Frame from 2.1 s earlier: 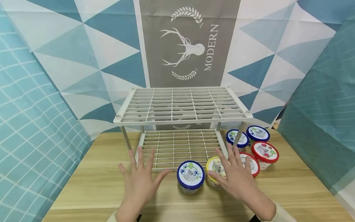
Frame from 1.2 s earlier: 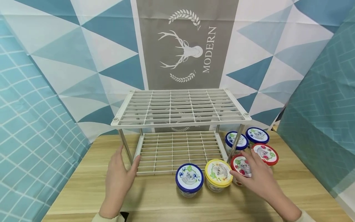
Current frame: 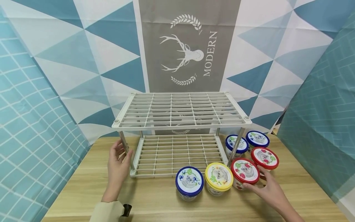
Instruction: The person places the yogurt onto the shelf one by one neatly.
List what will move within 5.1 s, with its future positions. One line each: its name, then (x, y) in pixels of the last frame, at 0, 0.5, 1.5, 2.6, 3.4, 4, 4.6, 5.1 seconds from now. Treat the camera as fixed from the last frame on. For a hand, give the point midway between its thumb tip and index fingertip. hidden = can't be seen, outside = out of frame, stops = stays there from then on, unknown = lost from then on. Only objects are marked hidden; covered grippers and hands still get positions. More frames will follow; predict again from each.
red-lidded yogurt tub: (244, 174) (244, 174) (245, 174) (249, 171) (254, 166) (257, 163) (264, 159) (269, 154)
right hand: (250, 176) (250, 179) (244, 176) (250, 173) (254, 167) (256, 162) (258, 156) (261, 147)

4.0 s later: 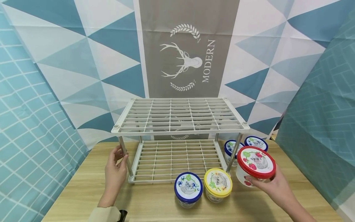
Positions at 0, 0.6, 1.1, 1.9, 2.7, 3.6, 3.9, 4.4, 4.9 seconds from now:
red-lidded yogurt tub: (255, 167) (260, 162) (262, 156) (257, 142) (243, 128) (225, 120) (219, 118) (208, 114) (196, 110)
right hand: (255, 167) (256, 160) (259, 152) (255, 139) (243, 124) (223, 117) (218, 114) (206, 111) (193, 107)

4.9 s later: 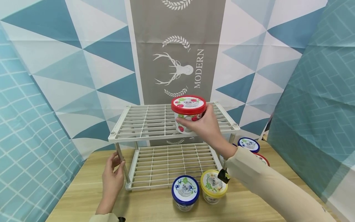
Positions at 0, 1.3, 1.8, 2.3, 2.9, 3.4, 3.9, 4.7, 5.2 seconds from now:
red-lidded yogurt tub: (189, 113) (160, 112) (154, 112) (147, 114) (140, 114) stops
right hand: (186, 111) (157, 111) (151, 110) (144, 112) (136, 111) (134, 112) (134, 112) (134, 118) (135, 119)

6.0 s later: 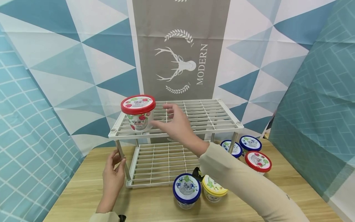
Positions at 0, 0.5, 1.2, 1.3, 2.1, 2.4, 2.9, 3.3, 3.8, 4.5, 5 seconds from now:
right hand: (154, 114) (169, 111) (194, 115) (199, 115) (218, 131) (221, 137) (224, 150) (224, 158) (225, 170) (225, 181) (224, 184)

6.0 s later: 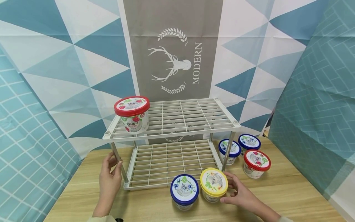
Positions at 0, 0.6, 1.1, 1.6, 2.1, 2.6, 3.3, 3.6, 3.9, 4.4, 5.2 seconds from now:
right hand: (220, 185) (218, 187) (217, 186) (215, 187) (212, 187) (212, 188) (213, 188) (215, 187) (217, 186) (219, 186) (219, 184)

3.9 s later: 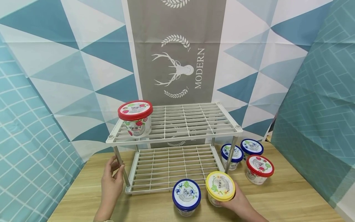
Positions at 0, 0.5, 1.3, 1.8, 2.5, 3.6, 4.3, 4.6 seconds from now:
yellow-lidded yogurt tub: (220, 189) (222, 189) (222, 187) (222, 186) (220, 186) (217, 182) (214, 176) (212, 172)
right hand: (219, 192) (222, 191) (222, 189) (220, 188) (219, 187) (216, 181) (213, 175) (211, 172)

